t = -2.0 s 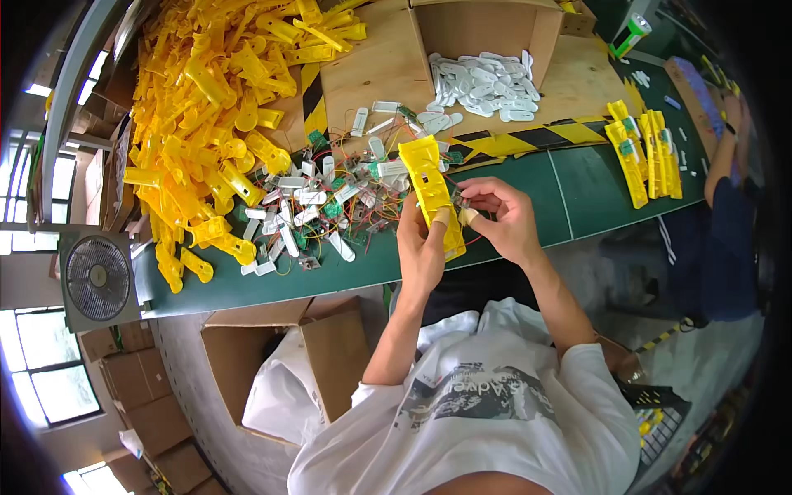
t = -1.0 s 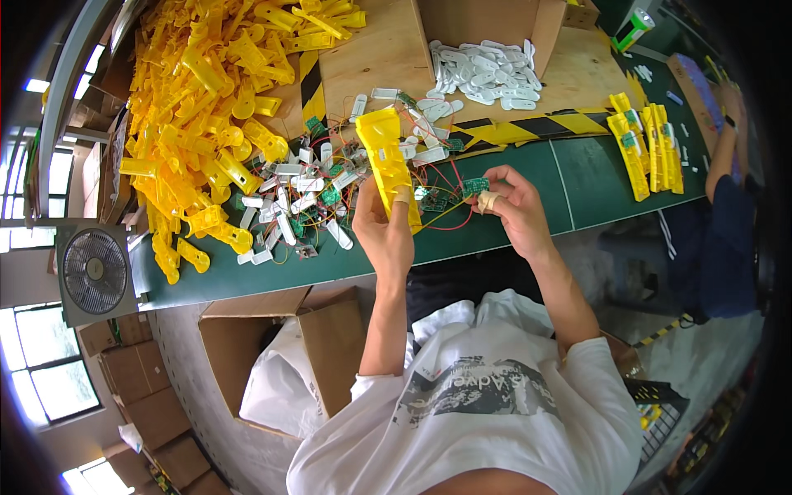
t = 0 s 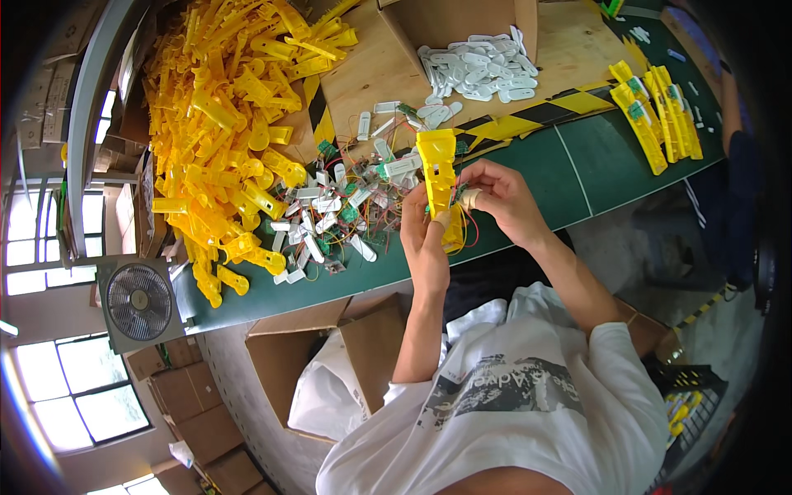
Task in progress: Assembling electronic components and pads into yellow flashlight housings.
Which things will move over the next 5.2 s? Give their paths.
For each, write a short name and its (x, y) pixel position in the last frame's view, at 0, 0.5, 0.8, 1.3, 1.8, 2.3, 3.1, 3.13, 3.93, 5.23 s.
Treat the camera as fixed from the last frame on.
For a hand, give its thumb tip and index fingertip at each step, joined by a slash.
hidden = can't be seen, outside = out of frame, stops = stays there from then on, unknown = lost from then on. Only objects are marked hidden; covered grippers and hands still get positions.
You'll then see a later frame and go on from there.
yellow flashlight housing: (441, 188) (463, 198) (464, 199) (467, 201) (468, 201) (473, 204) (480, 209) (478, 210) (482, 211) (489, 199)
green circuit board with wires and white module: (460, 194) (470, 183) (469, 185) (475, 185) (476, 182) (479, 187) (471, 190) (468, 189) (473, 188) (488, 194)
left hand: (438, 211)/(430, 186) (451, 207)/(454, 181) (453, 213)/(454, 183) (457, 212)/(459, 184) (461, 216)/(459, 188) (464, 220)/(462, 192) (457, 197)/(455, 178) (457, 197)/(450, 175) (471, 192)/(469, 178) (486, 210)/(484, 186)
right hand: (468, 198)/(457, 182) (482, 191)/(479, 177) (481, 191)/(477, 176) (490, 189)/(484, 177) (485, 188)/(483, 177) (488, 192)/(491, 183) (512, 143)/(502, 128) (517, 128)/(508, 115) (499, 188)/(493, 168) (505, 211)/(498, 179)

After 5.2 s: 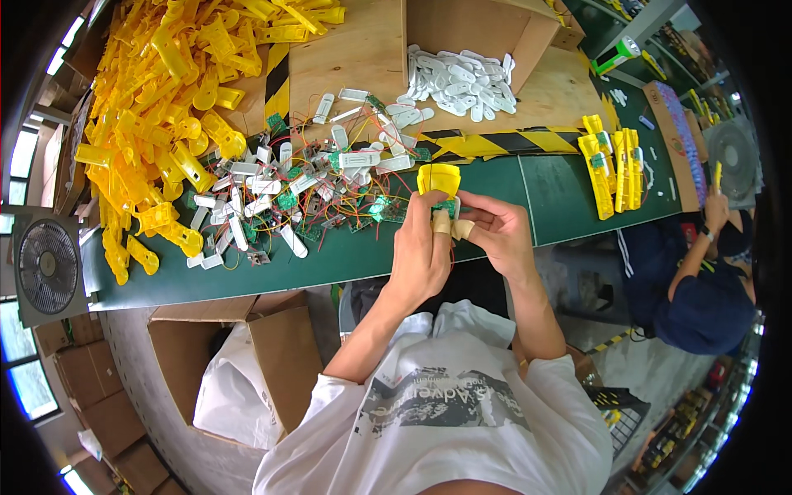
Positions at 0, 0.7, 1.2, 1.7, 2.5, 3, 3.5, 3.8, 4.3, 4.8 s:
yellow flashlight housing: (441, 213) (447, 215) (461, 211) (446, 204) (442, 205) (460, 196) (659, 150) (641, 173) stops
green circuit board with wires and white module: (444, 208) (452, 210) (471, 205) (461, 195) (465, 199) (473, 196) (651, 137) hidden hidden hidden
white oval plastic pad: (455, 208) (463, 209) (480, 205) (471, 195) (471, 199) (604, 155) (656, 140) hidden hidden hidden
left hand: (439, 223)/(442, 199) (448, 220)/(449, 202) (464, 213)/(469, 198) (452, 199)/(454, 185) (460, 205)/(457, 190) (473, 209)/(467, 184) (419, 270)/(409, 228) (325, 227)/(325, 214) (201, 116)/(195, 110) (162, 132)/(143, 119)
right hand: (457, 228)/(455, 194) (468, 227)/(466, 201) (482, 226)/(488, 194) (474, 217)/(481, 188) (480, 229)/(485, 193) (486, 222)/(496, 187) (650, 141)/(651, 134) (645, 167)/(644, 163) (562, 196)/(560, 185) (468, 183)/(464, 168)

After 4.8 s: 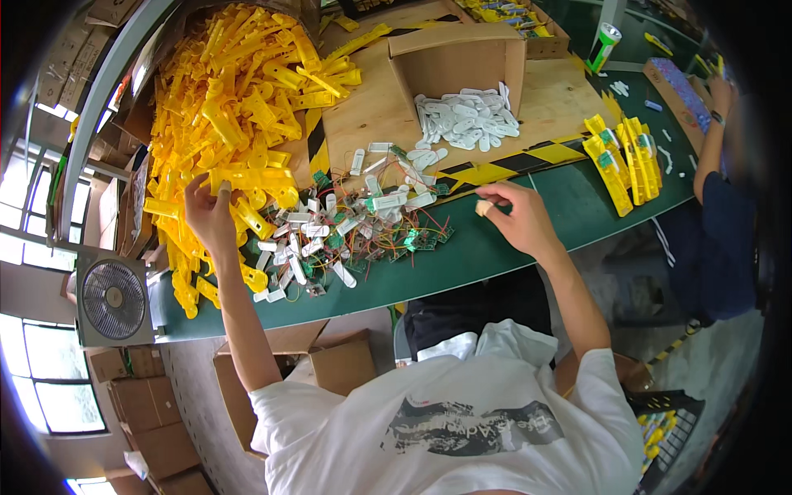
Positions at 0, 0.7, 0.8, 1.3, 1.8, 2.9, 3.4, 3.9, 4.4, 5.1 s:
yellow flashlight housing: (247, 181) (442, 376) (438, 379) (434, 385) (413, 241) (423, 231) (402, 214) (448, 231) (449, 236) (459, 237)
green circuit board with wires and white module: hidden (534, 191) (551, 196) (527, 198) (487, 243) (482, 254) (495, 235) (481, 218) (458, 233) (457, 225)
left hand: (229, 188)/(212, 178) (459, 344)/(457, 320) (449, 343)/(449, 323) (440, 389)/(446, 370) (434, 234)/(414, 214) (448, 225)/(430, 212) (427, 217)/(412, 209) (458, 247)/(451, 226) (456, 249)/(449, 236) (463, 252)/(451, 230)
right hand: (485, 206)/(481, 194) (537, 186)/(535, 170) (550, 194)/(547, 178) (522, 208)/(524, 190) (488, 246)/(484, 236) (482, 257)/(479, 227) (515, 248)/(492, 209) (484, 215)/(476, 203) (471, 231)/(471, 225) (470, 224)/(472, 218)

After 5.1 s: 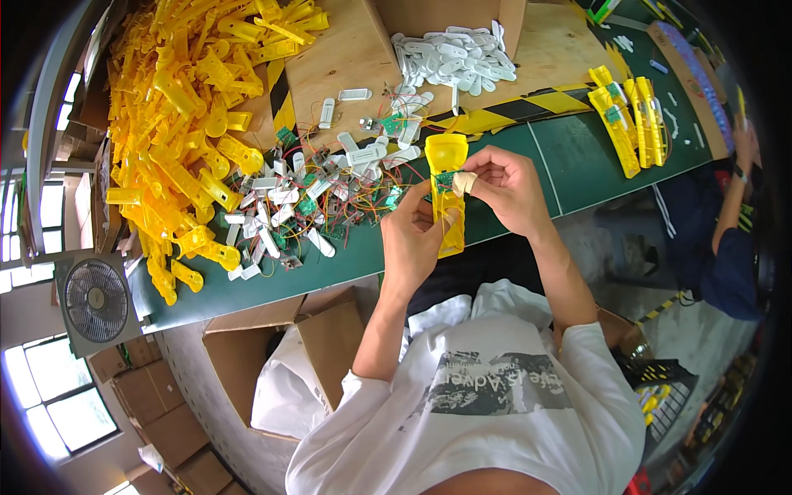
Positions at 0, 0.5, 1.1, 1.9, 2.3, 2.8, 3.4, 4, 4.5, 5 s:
yellow flashlight housing: (448, 194) (454, 191) (453, 199) (417, 205) (440, 215) (446, 211) (449, 210) (457, 206) (463, 199) (458, 204)
green circuit board with wires and white module: (445, 182) (461, 179) (451, 189) (412, 183) (437, 188) (445, 193) (449, 196) (460, 196) stops
white oval plastic pad: hidden hidden hidden (511, 87) (466, 201) (472, 194) (468, 199) (480, 197) (483, 196) (475, 196)
left hand: (453, 212)/(438, 186) (451, 216)/(449, 175) (452, 197)/(444, 187) (418, 194)/(407, 165) (434, 193)/(438, 176) (464, 210)/(442, 181) (459, 202)/(451, 186) (465, 205)/(458, 186) (462, 206)/(465, 185) (455, 207)/(459, 190)
right hand: (461, 181)/(463, 173) (471, 176)/(478, 174) (465, 191)/(473, 183) (511, 103)/(508, 88) (476, 202)/(461, 186) (479, 200)/(466, 171) (477, 218)/(467, 180) (483, 218)/(479, 189) (483, 214)/(483, 188) (479, 209)/(475, 190)

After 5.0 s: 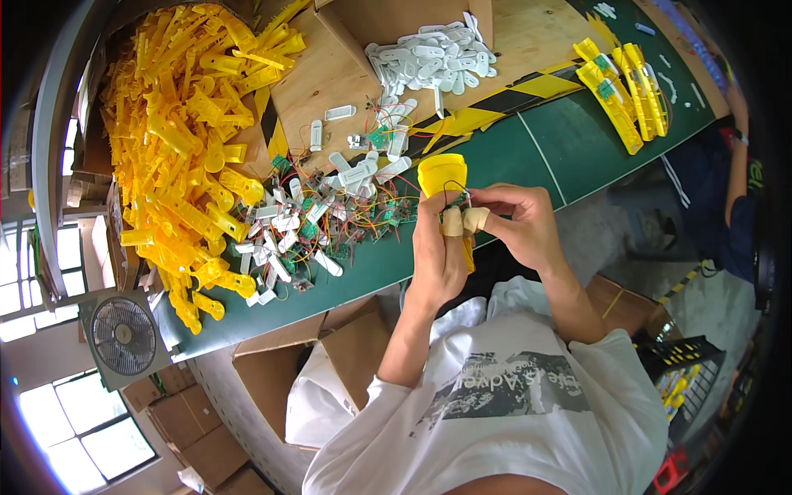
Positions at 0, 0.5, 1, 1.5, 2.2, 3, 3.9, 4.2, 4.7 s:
yellow flashlight housing: (452, 212) (450, 216) (451, 212) (449, 216) (609, 95) (665, 101) stops
green circuit board with wires and white module: (458, 204) (453, 199) (452, 195) (451, 200) (597, 84) hidden hidden hidden hidden
white oval plastic pad: (469, 200) (464, 195) (465, 194) (462, 197) (607, 83) hidden hidden hidden hidden
yellow flashlight housing: hidden hidden hidden hidden hidden (223, 104) (257, 221) (321, 207) (368, 236)
left hand: (449, 215)/(451, 197) (450, 200)/(457, 190) (448, 199)/(451, 187) (448, 199)/(450, 188) (511, 196)/(473, 149) (253, 100)/(241, 109) (240, 261)/(260, 241) (303, 256)/(315, 226) (366, 276)/(372, 231)
right hand: (474, 213)/(468, 195) (472, 195)/(462, 192) (475, 210)/(461, 193) (470, 221)/(461, 188) (611, 90)/(604, 74) (633, 142)/(630, 132) (448, 108)/(459, 92) (449, 94)/(453, 83) (430, 85)/(430, 74)

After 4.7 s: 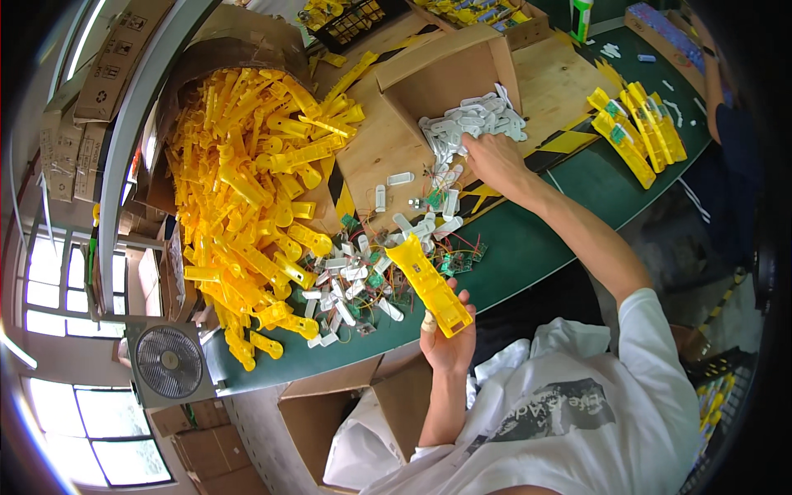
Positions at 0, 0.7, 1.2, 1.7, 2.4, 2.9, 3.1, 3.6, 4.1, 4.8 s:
yellow flashlight housing: (428, 285) (343, 305) (363, 293) (393, 271) (403, 277) (406, 291) (418, 295) (405, 294) (388, 271) (383, 294)
green circuit board with wires and white module: (463, 148) (424, 268) (434, 268) (460, 282) (470, 274) (471, 277) (474, 266) (491, 267) (514, 272) (527, 253)
left hand: (427, 317)/(432, 281) (358, 297)/(342, 289) (383, 279)/(359, 277) (418, 265)/(381, 258) (419, 269)/(392, 263) (423, 284)/(396, 276) (448, 275)/(433, 264) (431, 265)/(411, 259) (417, 253)/(405, 254) (404, 269)/(382, 267)
right hand: (472, 153)/(472, 144) (421, 276)/(404, 260) (458, 268)/(442, 260) (475, 294)/(454, 274) (479, 286)/(456, 256) (473, 288)/(463, 264) (477, 278)/(473, 263) (490, 275)/(505, 265) (518, 288)/(515, 263) (532, 267)/(519, 236)

